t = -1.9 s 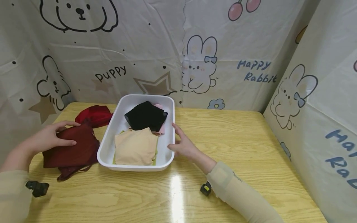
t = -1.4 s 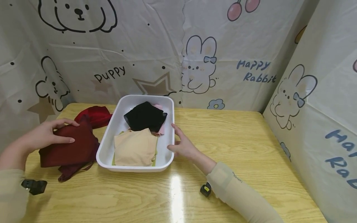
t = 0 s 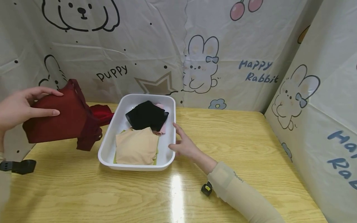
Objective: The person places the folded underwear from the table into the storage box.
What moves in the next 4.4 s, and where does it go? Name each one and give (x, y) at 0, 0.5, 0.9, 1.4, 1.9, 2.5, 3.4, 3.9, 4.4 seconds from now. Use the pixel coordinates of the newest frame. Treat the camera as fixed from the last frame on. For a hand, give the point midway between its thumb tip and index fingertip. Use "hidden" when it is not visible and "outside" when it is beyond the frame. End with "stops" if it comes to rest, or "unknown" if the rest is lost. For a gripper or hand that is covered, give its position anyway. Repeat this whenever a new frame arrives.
dark maroon folded bra: (64, 118) (76, 112) (100, 117) (122, 132) (133, 140) (135, 144) stops
left hand: (65, 104) (75, 99) (101, 104) (124, 119) (134, 127) (138, 133) (138, 133) (134, 125) (126, 114)

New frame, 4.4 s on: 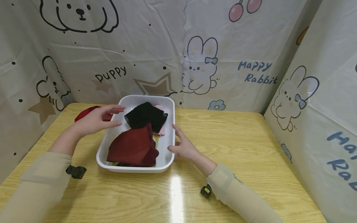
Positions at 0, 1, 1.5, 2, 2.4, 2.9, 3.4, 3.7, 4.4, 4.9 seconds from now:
bright red folded underwear: (89, 113) (89, 113) (89, 113) (89, 113) (89, 113) (95, 116) (95, 117) (95, 118) (96, 116) (95, 113)
left hand: (125, 116) (104, 97) (94, 96) (90, 103) (92, 107) (90, 110) (89, 112) (91, 114) (93, 112) (93, 107)

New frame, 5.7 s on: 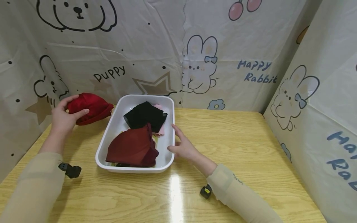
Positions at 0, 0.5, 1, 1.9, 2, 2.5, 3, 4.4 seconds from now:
bright red folded underwear: (89, 108) (84, 103) (89, 100) (113, 100) (116, 100) (131, 107) (136, 107) (145, 110)
left hand: (86, 102) (80, 99) (83, 96) (108, 95) (112, 95) (127, 101) (135, 101) (140, 106)

